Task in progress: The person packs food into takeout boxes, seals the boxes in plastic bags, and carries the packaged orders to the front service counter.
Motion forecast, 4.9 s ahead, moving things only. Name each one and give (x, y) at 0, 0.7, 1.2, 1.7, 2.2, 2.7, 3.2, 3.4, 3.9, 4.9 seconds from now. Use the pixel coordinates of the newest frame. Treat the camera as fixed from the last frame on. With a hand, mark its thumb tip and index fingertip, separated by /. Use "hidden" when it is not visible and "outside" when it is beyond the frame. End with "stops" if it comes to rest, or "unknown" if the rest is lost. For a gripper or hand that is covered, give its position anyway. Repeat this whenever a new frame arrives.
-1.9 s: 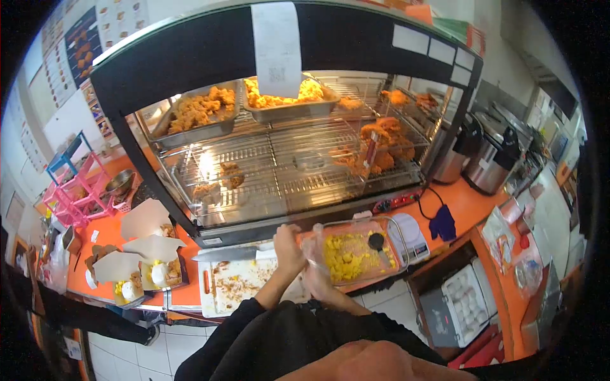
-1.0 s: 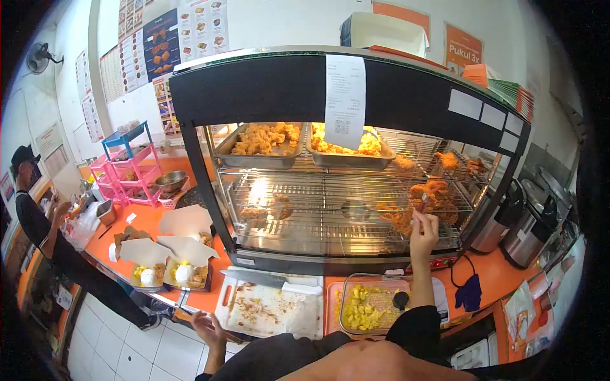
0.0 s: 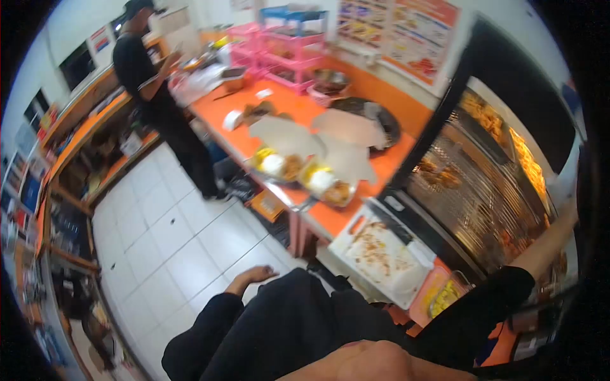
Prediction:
long white order receipt: (474, 117) (329, 91) (315, 140) (281, 126) (239, 103) (213, 97) (219, 94) (226, 85) (250, 94) (241, 104)
small brown kraft food box: (257, 112) (257, 112) (261, 117) (246, 99) (239, 89) stops
small brown kraft food box: hidden (258, 106) (281, 129) (252, 110) (241, 92) stops
green sauce packet: hidden hidden hidden hidden hidden hidden (290, 73) (267, 68) (261, 79) (262, 104)
green sauce packet: hidden hidden hidden hidden hidden hidden hidden (267, 71) (255, 85) (315, 138)
left hand: (277, 275)/(270, 275) (235, 146)/(231, 137) (249, 128)/(244, 113) (233, 102)/(230, 95) (228, 86)/(236, 86) (214, 78)/(219, 80) (222, 76)/(227, 78) (230, 70)/(233, 68) (250, 84)/(251, 84) (237, 95)/(245, 92)

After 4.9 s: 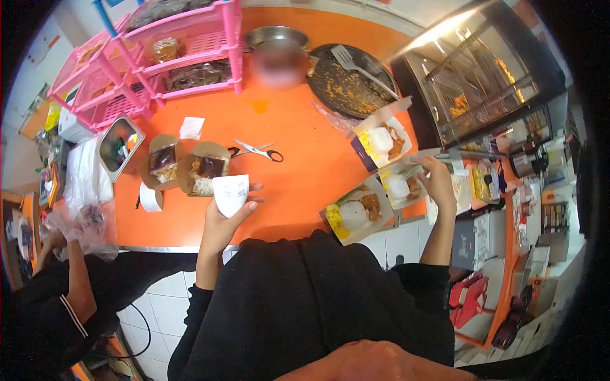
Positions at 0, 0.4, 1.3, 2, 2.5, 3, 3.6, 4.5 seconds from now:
long white order receipt: (231, 194) (181, 212) (170, 206) (226, 175) (206, 184) (202, 180) (192, 180) (170, 172)
green sauce packet: hidden hidden (265, 123) (388, 121) (383, 128) (385, 126) hidden hidden
left hand: (254, 205)/(249, 182) (183, 208)/(192, 187) (172, 201)/(182, 184) (186, 154)/(238, 133) (160, 162)/(200, 132) (157, 157)/(194, 125) (146, 154)/(187, 121) (128, 159)/(165, 125)
right hand: (420, 172)/(418, 164) (291, 92)/(285, 84) (264, 115)/(263, 106) (386, 117)/(388, 115) (381, 127)/(377, 126) (387, 127)/(384, 127) (391, 141)/(375, 128) outside

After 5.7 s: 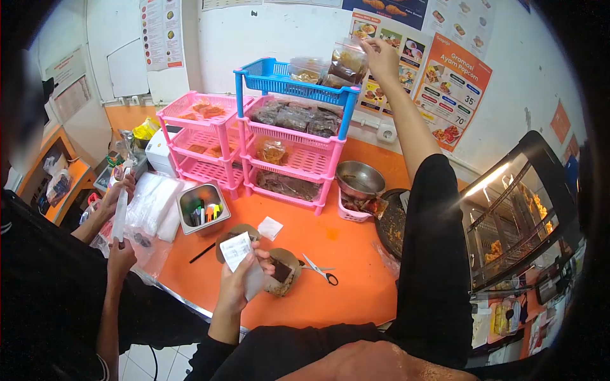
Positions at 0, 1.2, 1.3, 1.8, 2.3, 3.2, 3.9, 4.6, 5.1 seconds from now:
long white order receipt: (242, 261) (257, 203) (245, 203) (229, 219) (330, 281) (409, 348) (431, 325) (431, 322) (417, 325)
clear bag of brown sauce: (345, 65) (290, 200) (288, 203) (275, 218) (402, 290) hidden hidden hidden hidden
clear bag of brown sauce: (347, 67) (275, 193) (271, 197) (258, 216) (358, 284) (441, 332) (443, 331) (448, 329) (489, 282)
bunch of brown sauce bags: (349, 63) (344, 122) (353, 72) (327, 76) hidden hidden hidden hidden hidden
left hand: (250, 254)/(256, 243) (265, 175)/(270, 177) (261, 184)/(262, 184) (248, 201)/(244, 200) (361, 284)/(361, 275) (434, 343)/(434, 331) (442, 327)/(440, 324) (434, 333)/(435, 325) (439, 327)/(451, 312)
right hand: (360, 43)/(364, 44) (341, 96)/(335, 91) (357, 53)/(350, 52) (331, 62)/(334, 55) (416, 286)/(414, 280) (448, 330)/(446, 329) (443, 332)/(449, 319) (461, 330)/(462, 317) (495, 279)/(495, 274)

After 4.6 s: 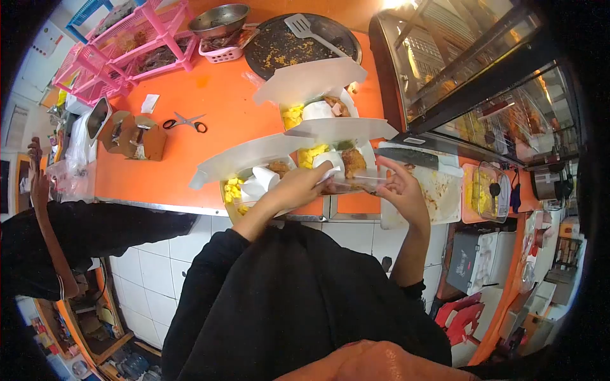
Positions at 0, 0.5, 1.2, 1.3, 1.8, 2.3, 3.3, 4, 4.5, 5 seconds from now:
long white order receipt: (319, 168) (262, 168) (171, 193) (166, 180) (145, 226) (133, 218) (119, 210) (111, 260) (110, 237) (124, 205)
clear bag of brown sauce: (355, 183) (390, 94) hidden hidden hidden hidden hidden hidden hidden hidden
left hand: (327, 185)/(330, 173) (313, 174)/(329, 148) (177, 200)/(186, 151) (182, 212)/(178, 167) (131, 212)/(127, 203) (115, 211)/(117, 200) (110, 210)/(114, 210) (106, 261)/(107, 260) (105, 235)/(103, 238) (122, 206)/(116, 200)
right hand: (379, 188)/(379, 164) (404, 90)/(403, 81) (208, 196)/(199, 166) (176, 201)/(174, 175) (136, 214)/(134, 200) (125, 208)/(126, 194) (155, 216)/(155, 208) (110, 178)/(97, 175) (109, 177)/(94, 174) (104, 166)/(106, 164)

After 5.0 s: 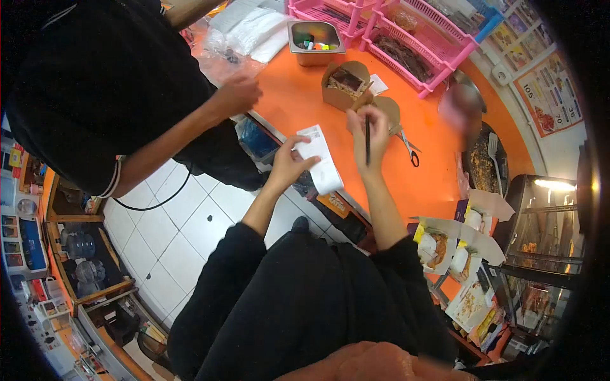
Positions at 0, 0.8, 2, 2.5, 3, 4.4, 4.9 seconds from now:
long white order receipt: (319, 159) (323, 149) (388, 195) (402, 176) (330, 149) hidden (393, 166)
orange Mang Katsu meal box: (431, 248) (431, 248) (431, 248) (431, 248) (431, 248) (425, 227) (419, 236)
black pen: (368, 139) (349, 155) (292, 95) stops
left hand: (316, 159)/(309, 143) (327, 178)/(320, 140) (386, 211)/(389, 178) (404, 196)/(403, 163) (343, 160)/(332, 134) (424, 188)/(422, 186) (441, 193)/(434, 190)
right hand: (358, 113)/(359, 112) (329, 147)/(335, 155) (429, 280)/(428, 265) (403, 315)/(402, 301) (404, 312)/(402, 295) (458, 227)/(460, 227) (467, 215)/(464, 206)

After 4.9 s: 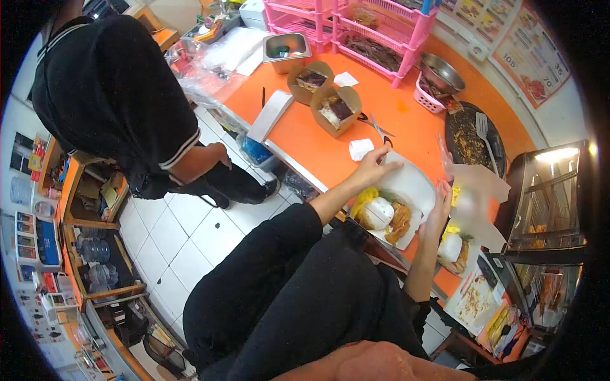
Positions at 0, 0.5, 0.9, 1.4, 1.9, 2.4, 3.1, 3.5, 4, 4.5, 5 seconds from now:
long white order receipt: (361, 149) (361, 149) (361, 149) (361, 149) (361, 149) (361, 149) (363, 152) (384, 157) (389, 188) (346, 158) (336, 152)
orange Mang Katsu meal box: (386, 213) (384, 217) (383, 217) (395, 223) (390, 222) (403, 216) (407, 213) stops
orange Mang Katsu meal box: (455, 250) (455, 250) (455, 250) (455, 250) (455, 250) (455, 250) (451, 247) (451, 250) (455, 254) (425, 216) (404, 210)
left hand: (401, 163)/(395, 163) (384, 178)/(386, 182) (357, 226)/(370, 214) (372, 214)/(376, 195) (363, 223)/(371, 203) (379, 240)/(405, 221) (367, 152)/(356, 138) (375, 172)/(372, 148) (373, 213)/(380, 206) (348, 168)/(346, 148) (386, 169)/(384, 153)
right hand: (442, 187)/(439, 179) (427, 211)/(424, 205) (395, 234)/(395, 224) (400, 232)/(400, 223) (422, 237)/(424, 230) (463, 274)/(461, 272) (468, 270)/(460, 268) (466, 275)/(458, 271) (467, 282)/(460, 274) (451, 247)/(442, 240) (444, 225)/(452, 224)

